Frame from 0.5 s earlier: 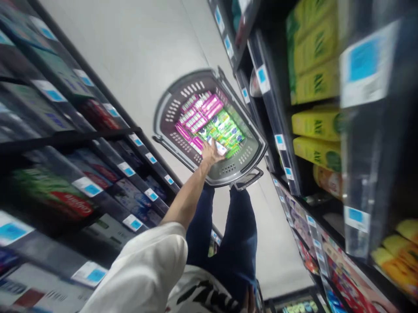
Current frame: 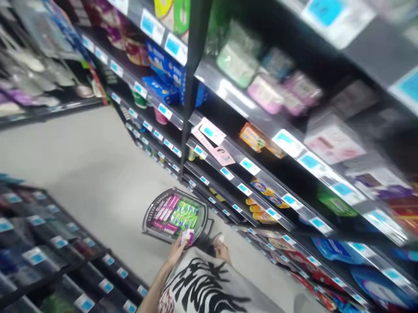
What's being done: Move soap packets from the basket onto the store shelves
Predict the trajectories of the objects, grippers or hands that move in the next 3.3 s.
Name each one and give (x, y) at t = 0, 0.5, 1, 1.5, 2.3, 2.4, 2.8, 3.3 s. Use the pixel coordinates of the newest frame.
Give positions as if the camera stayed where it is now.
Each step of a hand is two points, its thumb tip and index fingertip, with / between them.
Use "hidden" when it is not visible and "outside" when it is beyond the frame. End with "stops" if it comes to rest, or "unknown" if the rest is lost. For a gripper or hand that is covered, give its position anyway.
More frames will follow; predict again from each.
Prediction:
pink soap packet: (188, 237) (208, 242) (220, 245) (211, 253) (213, 269) (211, 274) (252, 235) (295, 178)
left hand: (192, 240)/(192, 231) (203, 245)/(205, 242) (211, 250)/(211, 238) (199, 248)/(201, 242) (206, 285)/(214, 281) (206, 286)/(214, 280) (207, 282)/(216, 273) (194, 284)/(199, 278)

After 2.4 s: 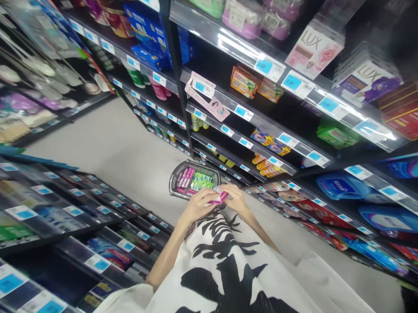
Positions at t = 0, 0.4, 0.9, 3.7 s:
pink soap packet: (220, 197) (250, 166) (291, 115) hidden
left hand: (216, 202)/(221, 197) (217, 200)/(223, 194) (210, 206)/(214, 206) (211, 206)/(213, 202)
right hand: (221, 196)/(219, 191) (261, 169)/(255, 163) (296, 120)/(301, 109) (280, 99)/(282, 94)

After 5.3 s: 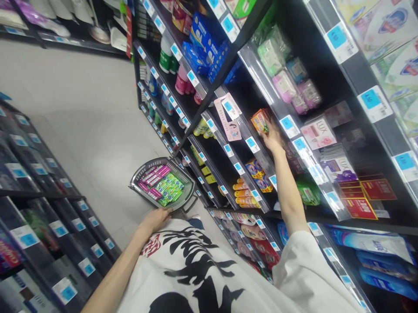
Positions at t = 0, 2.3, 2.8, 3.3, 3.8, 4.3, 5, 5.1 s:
pink soap packet: hidden (162, 193) (183, 197) (215, 228) (213, 220) (212, 212) (213, 222) (216, 223)
left hand: (169, 216)/(172, 212) (169, 195)/(161, 189) (180, 196)/(184, 198) (211, 220)/(216, 228) (209, 224)/(202, 205) (210, 216)/(205, 201) (213, 216)/(209, 206) (215, 220)/(212, 208)

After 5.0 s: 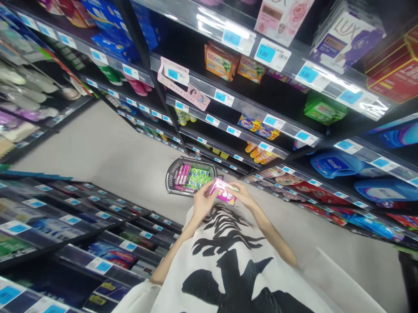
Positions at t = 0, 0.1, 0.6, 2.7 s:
pink soap packet: (224, 192) (226, 192) (270, 122) (291, 84)
left hand: (219, 188)/(216, 180) (221, 190)/(218, 181) (217, 200)/(222, 195) (209, 207)/(211, 205)
right hand: (226, 188)/(225, 188) (225, 193)/(226, 190) (266, 130)/(276, 118) (290, 88)/(302, 82)

